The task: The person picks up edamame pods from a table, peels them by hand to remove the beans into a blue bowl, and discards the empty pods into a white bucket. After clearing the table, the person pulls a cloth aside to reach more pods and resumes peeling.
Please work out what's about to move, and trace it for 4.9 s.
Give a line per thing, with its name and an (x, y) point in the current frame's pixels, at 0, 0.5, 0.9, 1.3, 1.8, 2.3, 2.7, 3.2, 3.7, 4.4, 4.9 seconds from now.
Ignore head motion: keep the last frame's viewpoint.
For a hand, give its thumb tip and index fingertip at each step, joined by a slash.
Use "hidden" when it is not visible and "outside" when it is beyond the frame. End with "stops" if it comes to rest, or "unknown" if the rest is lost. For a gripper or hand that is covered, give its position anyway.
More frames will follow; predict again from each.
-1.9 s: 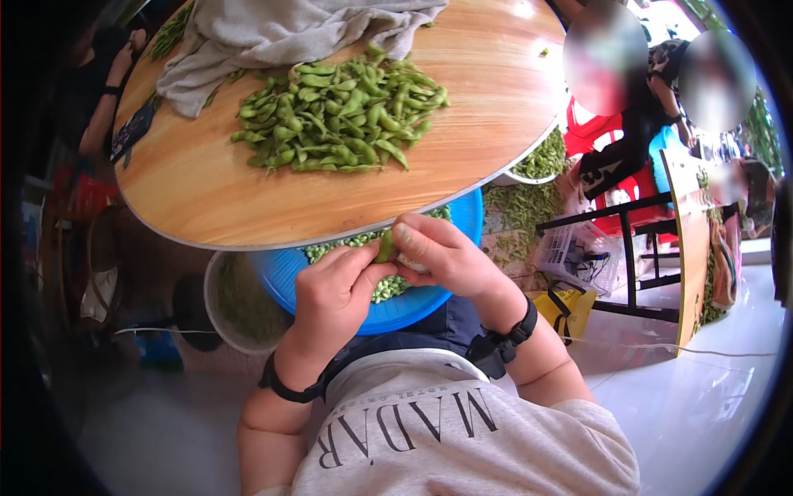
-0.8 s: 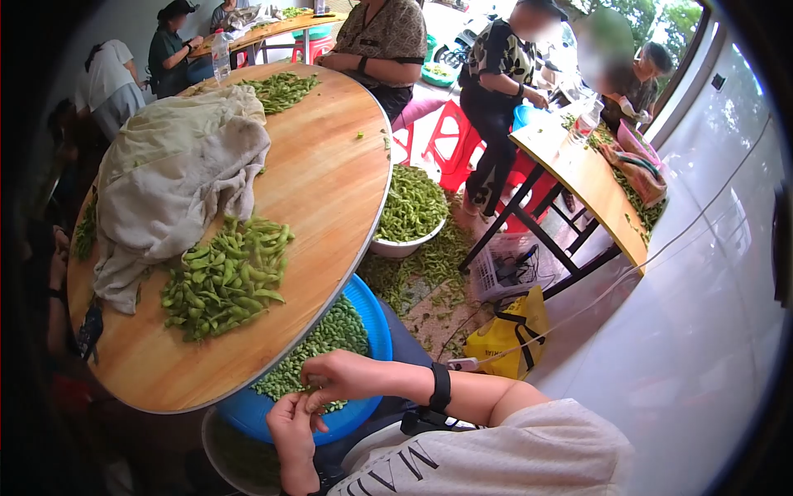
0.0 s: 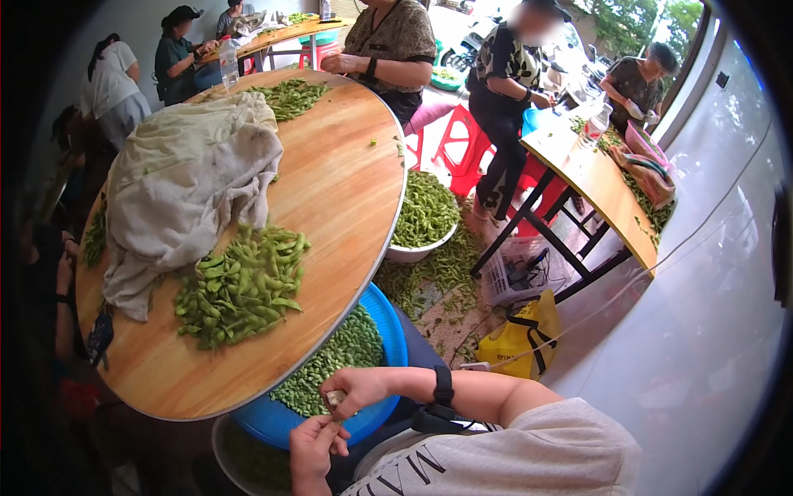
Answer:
green edamame pod: (332, 418) (323, 413) (310, 412) (314, 409) (320, 412) hidden hidden hidden hidden hidden hidden
green edamame pod: hidden hidden hidden hidden hidden (260, 325) (261, 330) (264, 335) (290, 366) (297, 388) (310, 383)
left hand: (332, 420)/(340, 424) (318, 413)/(329, 422) (310, 413)/(322, 421) (312, 413)/(323, 416) (314, 418)/(324, 424) (258, 430)/(257, 425) (272, 377)/(263, 358) (263, 357)/(257, 343) (290, 371)/(289, 363) (303, 394)/(289, 394) (316, 386)/(318, 386)
right hand: (337, 417)/(339, 409) (331, 420)/(328, 408) (321, 423)/(318, 405) (323, 417)/(321, 401) (327, 395)/(328, 388) (278, 323)/(274, 314) (277, 333)/(275, 324) (274, 340)/(277, 322) (304, 348)/(303, 357) (293, 369)/(301, 389) (313, 381)/(328, 386)

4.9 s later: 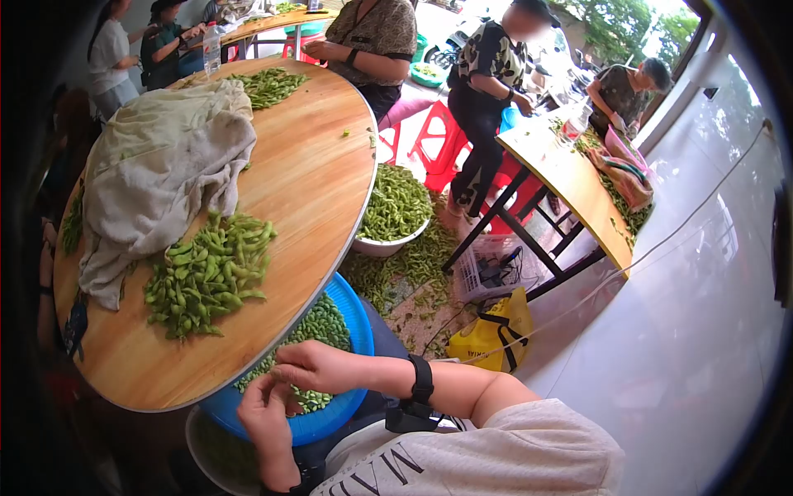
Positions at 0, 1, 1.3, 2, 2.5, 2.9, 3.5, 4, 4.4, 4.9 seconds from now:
green edamame pod: (273, 373) (292, 404) (290, 411) (284, 385) (286, 386) (281, 381) (270, 402) stops
left hand: (279, 377)/(281, 377) (280, 389)/(287, 398) (270, 390)/(278, 398) (283, 384)/(281, 385) (279, 388)/(278, 393) (274, 384)/(277, 386) (273, 395)/(268, 392) (286, 404)/(284, 398) (286, 400)/(282, 393) (282, 397)/(282, 397)
right hand: (275, 371)/(291, 377) (293, 390)/(298, 380) (289, 393)/(291, 386) (291, 380)/(296, 381) (297, 382)/(301, 374) (291, 375)/(289, 370) (291, 393)/(291, 395) (282, 393)/(287, 394) (280, 376)/(290, 398) (276, 385)/(288, 394)

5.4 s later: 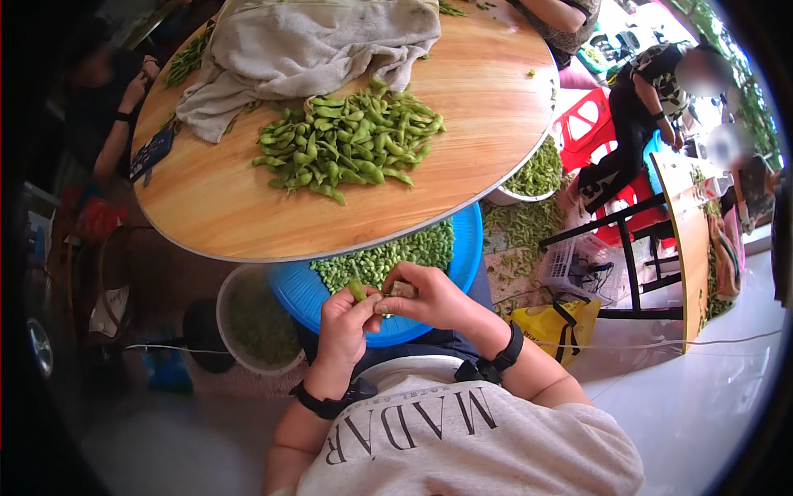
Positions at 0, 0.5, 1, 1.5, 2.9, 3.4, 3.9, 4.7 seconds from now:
green edamame pod: (359, 293) (275, 309) hidden hidden hidden hidden hidden hidden
green edamame pod: (328, 192) (328, 192) (326, 210) (360, 252) (383, 283) (378, 291) (385, 290) hidden
left hand: (376, 295)/(379, 297) (288, 310)/(281, 310) (294, 275)/(300, 262) (363, 268)/(360, 254) (381, 280)/(385, 288) (375, 295)/(374, 291) (383, 298)/(380, 284) (274, 310)/(274, 300)
right hand: (381, 305)/(390, 292) (378, 285)/(376, 270) (341, 221)/(351, 217) (381, 233)/(375, 263) (398, 289)/(403, 273) (400, 286)/(403, 277) (397, 291)/(394, 290) (415, 183)/(423, 183)

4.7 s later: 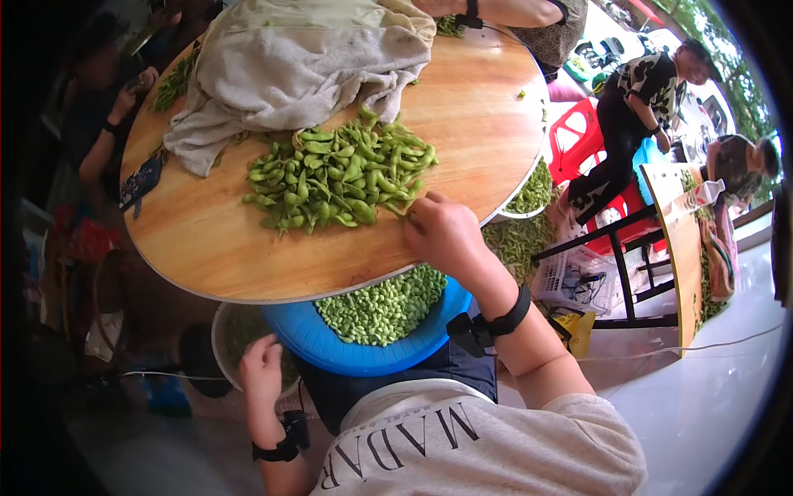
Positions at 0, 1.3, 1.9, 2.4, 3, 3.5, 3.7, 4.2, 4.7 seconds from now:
green edamame pod: (398, 210) (368, 326) (371, 313) (367, 323) (375, 315) (368, 336) (365, 331) (369, 336) (366, 322)
left hand: (273, 347)/(272, 337) (386, 334)/(377, 325) (380, 321)/(374, 318) (382, 327)/(374, 320) (373, 315)/(376, 316) (363, 328)/(365, 333) (368, 331)/(369, 335) (372, 338)/(375, 342) (366, 323)/(360, 317)
right hand: (409, 221)/(417, 221) (388, 317)/(383, 327) (388, 322)/(389, 330) (390, 309)/(396, 326) (390, 317)/(401, 321) (385, 345)/(394, 338) (386, 336)/(389, 325) (383, 337)/(388, 328) (381, 325)/(385, 319)

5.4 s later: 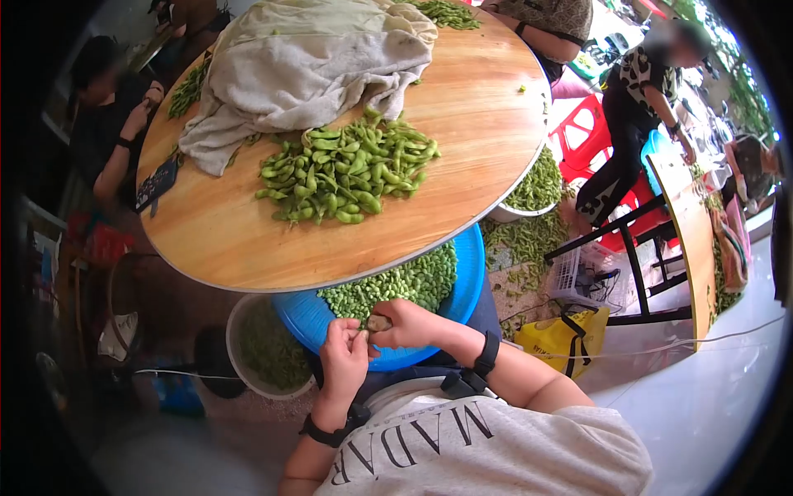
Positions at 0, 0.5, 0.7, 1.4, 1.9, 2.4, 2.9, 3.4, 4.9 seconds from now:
green edamame pod: (361, 332) (279, 338) hidden hidden hidden hidden hidden hidden hidden
green edamame pod: (369, 202) (369, 202) (366, 200) (382, 253) (377, 279) (368, 284) (375, 286) (373, 304) (373, 316)
left hand: (364, 333)/(358, 326) (275, 344)/(262, 327) (288, 317)/(285, 306) (381, 272)/(377, 261) (376, 293)/(373, 276) (369, 292)/(376, 293) (364, 287)/(373, 301) (366, 303)/(371, 310) (376, 315)/(368, 302)
right hand: (375, 339)/(381, 331) (396, 270)/(406, 264) (383, 207)/(392, 200) (424, 210)/(409, 240) (378, 264)/(382, 285) (374, 282)/(381, 289) (381, 293)/(389, 305) (373, 317)/(384, 299) (385, 319)/(388, 310)

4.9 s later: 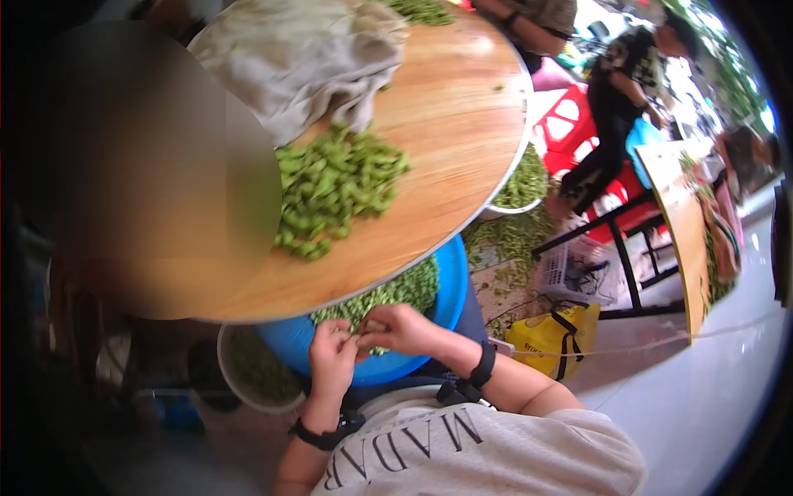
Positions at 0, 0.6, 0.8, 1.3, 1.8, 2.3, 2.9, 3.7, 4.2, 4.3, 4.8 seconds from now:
green edamame pod: (353, 337) (332, 343) (265, 360) hidden hidden hidden hidden hidden hidden hidden hidden
green edamame pod: (317, 250) (317, 250) (317, 250) (300, 267) (332, 318) (344, 325) (343, 323) (343, 346) hidden hidden hidden
green edamame pod: hidden hidden hidden hidden (317, 250) (317, 250) (317, 250) (317, 250) (315, 251) (314, 249) (338, 297)
left hand: (356, 337)/(347, 324) (319, 347)/(323, 343) (255, 367)/(253, 359) (273, 298)/(264, 277) (334, 332)/(326, 311) (341, 341)/(336, 328) (340, 329)/(348, 324) (329, 350)/(332, 345) (252, 349)/(243, 333) (264, 324)/(255, 306) (336, 311)/(327, 300)
right hand: (364, 341)/(368, 332) (370, 334)/(369, 324) (344, 312)/(344, 299) (293, 264)/(304, 262) (343, 304)/(343, 334) (346, 319)/(344, 334) (343, 328)/(358, 334) (346, 354)/(343, 348) (326, 252)/(325, 238) (327, 253)/(327, 239) (345, 275)/(346, 308)

